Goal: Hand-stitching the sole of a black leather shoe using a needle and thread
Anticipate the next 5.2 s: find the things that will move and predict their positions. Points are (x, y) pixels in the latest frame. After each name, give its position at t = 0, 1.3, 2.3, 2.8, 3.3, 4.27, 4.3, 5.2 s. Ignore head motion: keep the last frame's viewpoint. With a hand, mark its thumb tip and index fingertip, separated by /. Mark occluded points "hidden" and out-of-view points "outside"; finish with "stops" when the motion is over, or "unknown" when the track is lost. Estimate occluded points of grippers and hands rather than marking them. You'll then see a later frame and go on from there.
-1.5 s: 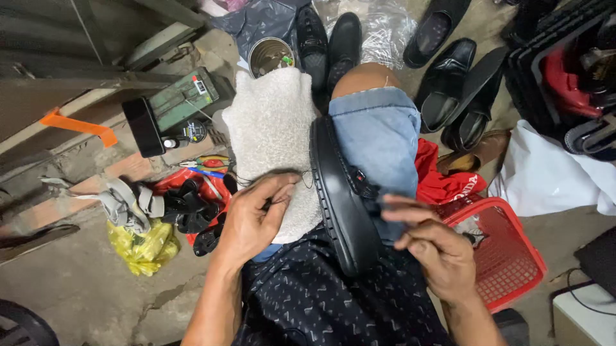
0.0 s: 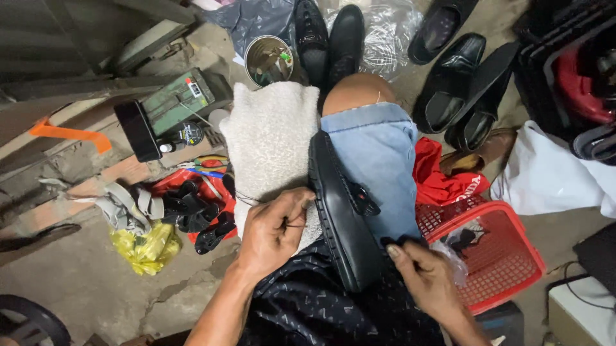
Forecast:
black leather loafer: (344, 210) (336, 207) (336, 209) (334, 216) (334, 201) (335, 198) (336, 198) (322, 218)
wooden-handled stitching awl: hidden (284, 241) (306, 240) (284, 215) (291, 193) hidden hidden hidden
black sewing thread: (252, 200) (275, 215) (275, 215) (275, 215) (275, 215) hidden hidden hidden
left hand: (294, 211)/(311, 196) (288, 259)/(289, 232) (293, 260)/(308, 240) (267, 244)/(285, 217) (263, 220)/(289, 199) (291, 201)/(314, 191) (297, 196)/(315, 195) (259, 220)/(279, 200)
right hand: (394, 252)/(413, 274) (371, 225)/(371, 200) (362, 232)/(366, 207) (334, 244)/(338, 243) (334, 249)/(338, 238) (339, 233)/(335, 216) (342, 232)/(336, 209) (366, 238)/(368, 223)

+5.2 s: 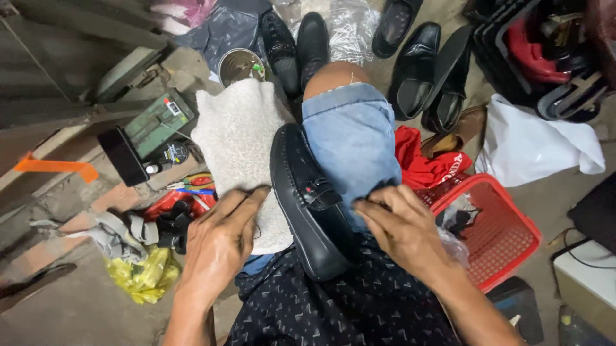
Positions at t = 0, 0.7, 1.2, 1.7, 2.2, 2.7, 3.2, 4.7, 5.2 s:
black leather loafer: (310, 202) (315, 200) (315, 199) (317, 200) (320, 202) (322, 200) (320, 197) (335, 194) (330, 199)
wooden-handled stitching awl: hidden hidden hidden hidden (275, 193) (221, 220) (243, 218) hidden (120, 292)
black sewing thread: hidden hidden hidden hidden hidden (259, 194) (270, 187) (250, 199) (255, 192)
left hand: (249, 214)/(266, 191) (279, 199)/(285, 195) (277, 196)/(285, 201) (278, 194)/(283, 201) (291, 199)/(267, 205) (251, 220)/(225, 234) (273, 211)/(266, 205) (294, 208)/(302, 199) (95, 271)/(97, 274)
right hand: (356, 218)/(356, 203) (338, 222)/(322, 216) (323, 211)/(312, 205) (322, 208)/(313, 203) (333, 207)/(319, 199) (359, 219)/(340, 221) (344, 242)/(338, 210) (369, 213)/(361, 218) (369, 211)/(391, 232)

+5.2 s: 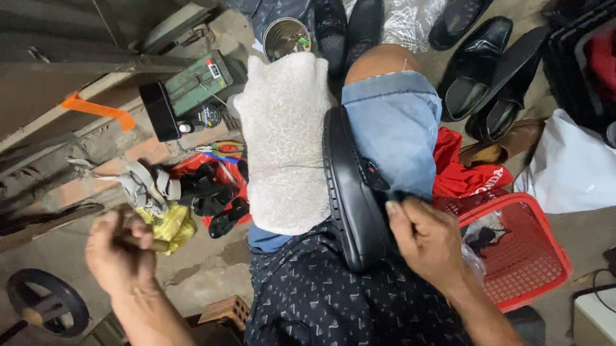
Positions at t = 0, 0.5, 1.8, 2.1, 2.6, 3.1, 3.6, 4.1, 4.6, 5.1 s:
black leather loafer: (353, 188) (353, 191) (354, 187) (354, 189) (345, 167) (326, 158) (309, 166) (303, 163) (307, 147) (332, 143)
wooden-handled stitching awl: (140, 240) (140, 223) hidden hidden hidden (249, 243) (235, 249) (234, 257) (233, 264) (232, 271)
black sewing thread: (281, 168) (289, 175) (257, 185) (258, 182) hidden hidden hidden hidden hidden hidden
left hand: (121, 216)/(122, 220) (143, 215)/(141, 215) (299, 197)/(319, 176) (309, 187)/(323, 178) (302, 184)/(307, 160) (289, 229)/(276, 174) (267, 231)/(258, 177) (255, 239)/(252, 178) (263, 248)/(256, 186) (253, 285)/(268, 217)
right hand: (394, 208)/(413, 234) (442, 200)/(454, 177) (384, 214)/(383, 218) (389, 221)/(410, 241) (365, 217)/(354, 214) (374, 184)/(334, 147) (349, 199)/(311, 159) (332, 222)/(308, 172) (340, 237)/(319, 203) (333, 270)/(317, 243)

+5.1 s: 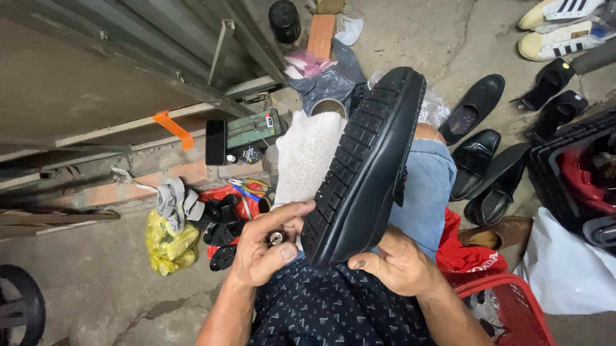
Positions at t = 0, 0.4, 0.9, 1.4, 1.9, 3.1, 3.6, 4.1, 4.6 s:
black leather loafer: (366, 168) (369, 171) (371, 173) (369, 178) (361, 175) (374, 201) (371, 206) stops
wooden-handled stitching awl: (276, 238) (280, 243) (285, 251) (297, 254) (298, 251) (301, 221) (336, 213) (269, 191) (311, 184)
black sewing thread: hidden hidden hidden (293, 205) (293, 205) (287, 204) (293, 207) (306, 211) (314, 178)
left hand: (293, 248)/(310, 207) (313, 263)/(311, 210) (329, 265)/(315, 215) (339, 268)/(315, 214) (339, 268)/(319, 214) (322, 227)/(321, 218) (361, 227)/(347, 190) (297, 196)/(296, 193) (307, 202)/(317, 188)
right hand: (352, 261)/(341, 242) (351, 262)/(342, 249) (357, 247)/(350, 225) (364, 238)/(350, 218) (361, 224)/(353, 203) (382, 236)/(381, 220) (379, 244)/(382, 225) (379, 244)/(386, 223) (376, 242)/(376, 225)

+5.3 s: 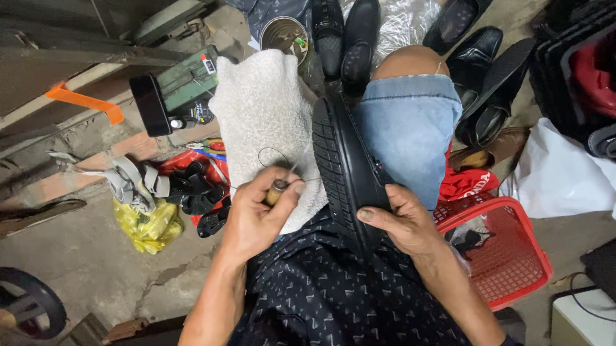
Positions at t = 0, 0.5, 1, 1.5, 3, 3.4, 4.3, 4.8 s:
black leather loafer: (349, 175) (347, 175) (349, 173) (350, 173) (346, 176) (347, 176) (336, 177) (332, 182)
wooden-handled stitching awl: (278, 187) (269, 170) (314, 198) (311, 195) hidden hidden hidden hidden
left hand: (302, 189)/(300, 189) (288, 173)/(286, 165) (296, 219)/(314, 194) (293, 217)/(314, 190) (311, 198)/(332, 163) (322, 194)/(340, 159) (289, 183)/(306, 173) (282, 191)/(298, 174)
right hand: (363, 212)/(363, 190) (359, 213)/(359, 194) (358, 210)/(353, 194) (358, 208)/(353, 192) (341, 205)/(345, 202) (339, 204)/(347, 204) (391, 221)/(380, 207) (375, 205)/(384, 185)

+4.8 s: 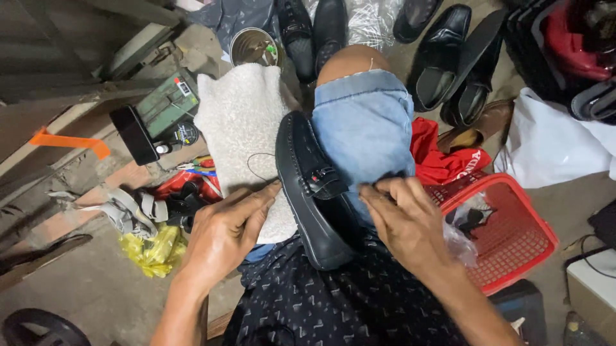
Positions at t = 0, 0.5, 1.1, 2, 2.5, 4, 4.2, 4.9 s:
black leather loafer: (314, 190) (320, 193) (331, 190) stops
wooden-handled stitching awl: hidden hidden hidden hidden (284, 192) (259, 242) (269, 287) (283, 220)
black sewing thread: (253, 159) (264, 157) (271, 155) (269, 156) (267, 159) (280, 181) (278, 184) (274, 172)
left hand: (265, 207)/(280, 188) (273, 198)/(277, 191) (275, 196)/(290, 195) (271, 199)/(290, 191) (295, 196)/(286, 198) (279, 235)/(275, 243) (280, 260)/(270, 287) (291, 209)/(282, 195)
right hand: (362, 206)/(366, 186) (365, 226)/(356, 215) (333, 196)/(324, 191) (333, 202)/(324, 192) (352, 206)/(340, 191) (321, 244)/(344, 203) (326, 243)/(346, 228) (354, 236)/(362, 225)

